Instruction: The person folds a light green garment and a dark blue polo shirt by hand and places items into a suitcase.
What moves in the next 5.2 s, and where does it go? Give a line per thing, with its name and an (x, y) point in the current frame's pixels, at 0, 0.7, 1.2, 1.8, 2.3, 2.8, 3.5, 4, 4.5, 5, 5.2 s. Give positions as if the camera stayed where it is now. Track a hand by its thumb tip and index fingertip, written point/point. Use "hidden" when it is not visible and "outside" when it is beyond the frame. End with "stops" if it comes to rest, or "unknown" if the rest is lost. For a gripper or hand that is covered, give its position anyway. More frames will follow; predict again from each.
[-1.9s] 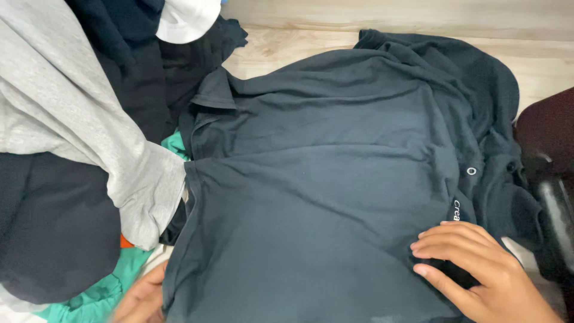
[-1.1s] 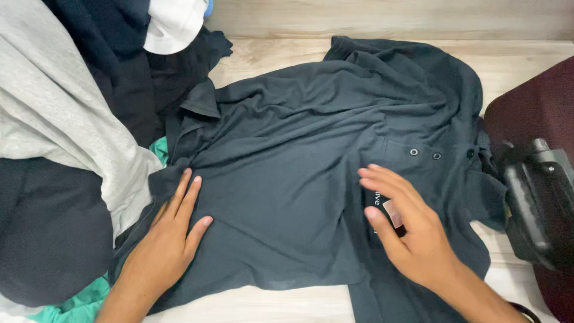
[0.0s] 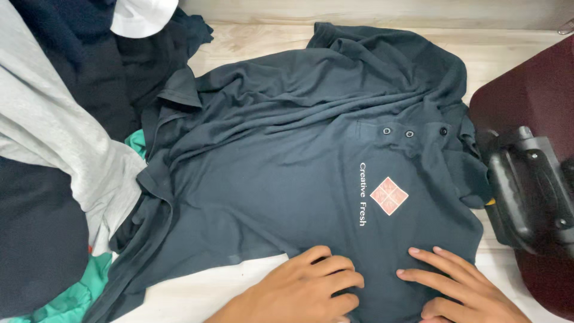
dark blue polo shirt: (305, 166) (304, 164) (305, 163) (312, 175) (305, 187) (302, 187) (304, 184) (303, 208) (308, 207) (307, 209) (310, 199)
left hand: (344, 317)/(356, 298) (321, 217)/(304, 225) (304, 224)/(282, 180) (267, 250)/(261, 211) (247, 219)/(233, 185) (227, 202)/(181, 180) (234, 194)/(223, 146) (235, 194)/(224, 147) (244, 179)/(245, 145) (249, 181)/(254, 182) (294, 189)/(283, 143)
right hand: (425, 322)/(436, 314) (423, 255)/(414, 224) (427, 213)/(441, 183) (382, 243)/(388, 193) (369, 214)/(373, 176) (359, 130)/(370, 111) (345, 65)/(350, 45) (382, 157)/(384, 115) (362, 146)/(357, 123) (367, 146)/(361, 124) (348, 168)/(353, 134)

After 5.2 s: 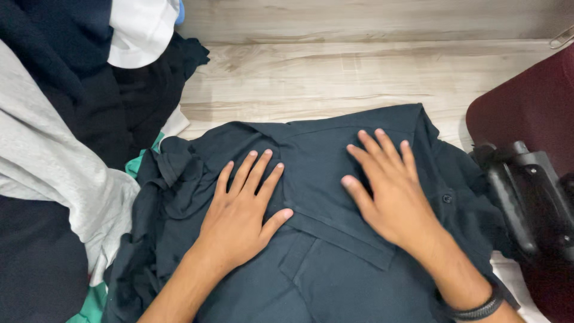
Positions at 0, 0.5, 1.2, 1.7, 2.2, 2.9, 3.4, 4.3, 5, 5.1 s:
dark blue polo shirt: (309, 220) (308, 203) (312, 198) (312, 209) (282, 212) (260, 219) (268, 199) (267, 192) (269, 192) (273, 193)
left hand: (291, 211)/(279, 164) (333, 152)/(324, 119) (193, 125)/(182, 100) (237, 228)/(222, 182) (289, 191)/(288, 151) (307, 193)/(304, 162) (366, 185)/(367, 184) (376, 156)/(372, 151) (347, 123)/(352, 132) (359, 132)/(361, 139)
right hand: (347, 185)/(351, 149) (332, 157)/(341, 120) (368, 156)/(377, 116) (335, 214)/(349, 164) (251, 260)/(252, 218) (415, 209)/(396, 188) (436, 201)/(423, 186) (404, 166)/(417, 165) (414, 162)/(431, 130) (404, 161)/(424, 127)

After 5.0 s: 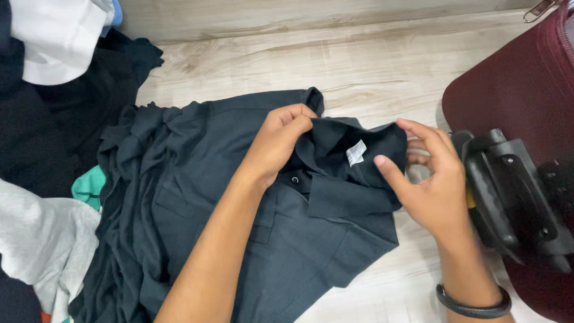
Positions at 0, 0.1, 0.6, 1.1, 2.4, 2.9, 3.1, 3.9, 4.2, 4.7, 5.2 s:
dark blue polo shirt: (233, 205) (237, 206) (244, 217) (239, 218) (247, 215) (247, 214) (244, 214) (245, 211) (247, 213) (246, 209) (243, 211)
left hand: (311, 122)/(317, 131) (324, 130)/(327, 138) (317, 126)/(326, 131) (368, 154)/(359, 134) (320, 110)/(330, 99) (308, 100)/(313, 86) (308, 101)/(309, 77) (332, 140)/(350, 124) (323, 130)/(341, 102) (292, 113)/(263, 80) (275, 133)/(261, 89)
right hand: (383, 158)/(398, 122) (372, 158)/(389, 121) (405, 142)/(391, 154) (396, 145)/(384, 142) (399, 187)/(390, 145) (373, 173)/(399, 149) (399, 161)/(412, 146) (369, 171)/(371, 162) (385, 169)/(387, 153) (378, 179)/(407, 171) (378, 182)/(393, 164)

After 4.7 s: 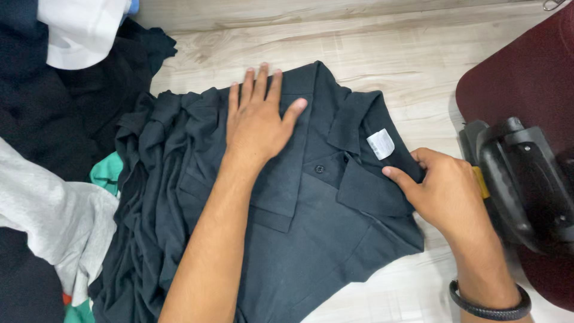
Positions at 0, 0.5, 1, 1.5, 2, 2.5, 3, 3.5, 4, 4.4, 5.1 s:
dark blue polo shirt: (256, 197) (253, 199) (273, 192) (265, 203) (266, 209) (328, 201) (322, 196) (332, 191) (315, 179) (313, 174) (319, 173)
left hand: (303, 105)/(275, 72) (286, 124)/(273, 81) (354, 161)/(332, 106) (233, 121)/(288, 136) (245, 143)/(258, 149) (335, 112)/(337, 108) (167, 83)/(141, 53) (174, 78)/(158, 70) (138, 79)/(135, 73) (149, 75)/(137, 67) (152, 74)/(138, 44)
right hand: (387, 171)/(416, 164) (387, 173)/(402, 156) (417, 157)/(424, 112) (305, 287)/(287, 193) (333, 267)/(333, 215) (351, 157)/(358, 119) (351, 162)/(353, 126) (360, 154)/(365, 141) (351, 65)/(357, 60) (381, 57)/(385, 54) (376, 49)/(379, 39)

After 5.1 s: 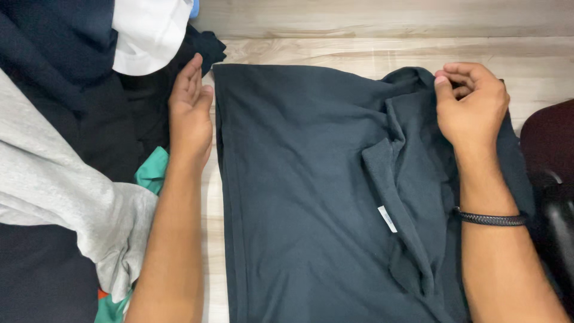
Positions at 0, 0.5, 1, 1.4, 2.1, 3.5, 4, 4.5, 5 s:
dark blue polo shirt: (363, 202) (365, 210) (357, 239) (349, 226) (366, 208) (354, 233) (351, 229) (358, 237) (290, 229)
left hand: (209, 88)/(200, 58) (253, 127)/(245, 93) (230, 212)/(223, 178) outside/(224, 315) outside (401, 259)/(387, 256) (350, 255)/(335, 223) (373, 292)/(376, 267) (291, 245)/(278, 211)
right hand: (443, 79)/(447, 69) (407, 113)/(424, 93) (353, 250)/(351, 218) (426, 277)/(447, 240) outside/(492, 310) (477, 277)/(503, 247) (479, 275)/(527, 252) (510, 277)/(541, 226) (343, 287)/(334, 254)

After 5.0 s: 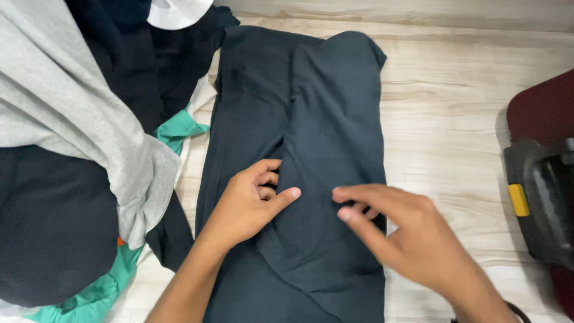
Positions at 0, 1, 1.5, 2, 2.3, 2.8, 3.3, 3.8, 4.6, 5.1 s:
dark blue polo shirt: (296, 175) (258, 198) (284, 172) (320, 150) (319, 135) (324, 129) (322, 128) (325, 132) (322, 120) (317, 118)
left hand: (296, 193)/(284, 169) (201, 300)/(176, 260) (285, 108)/(280, 74) (314, 68)/(308, 42) (310, 63)/(312, 35) (313, 106)/(309, 74) (316, 197)/(318, 165) (294, 207)/(315, 153) (278, 157)/(279, 130) (252, 134)/(248, 168)
right hand: (340, 213)/(333, 189) (218, 121)/(198, 96) (290, 98)/(288, 67) (319, 70)/(315, 44) (320, 76)/(315, 51) (325, 126)/(316, 111) (332, 184)/(327, 156) (350, 146)/(356, 139) (373, 153)/(377, 110) (370, 136)/(372, 117)

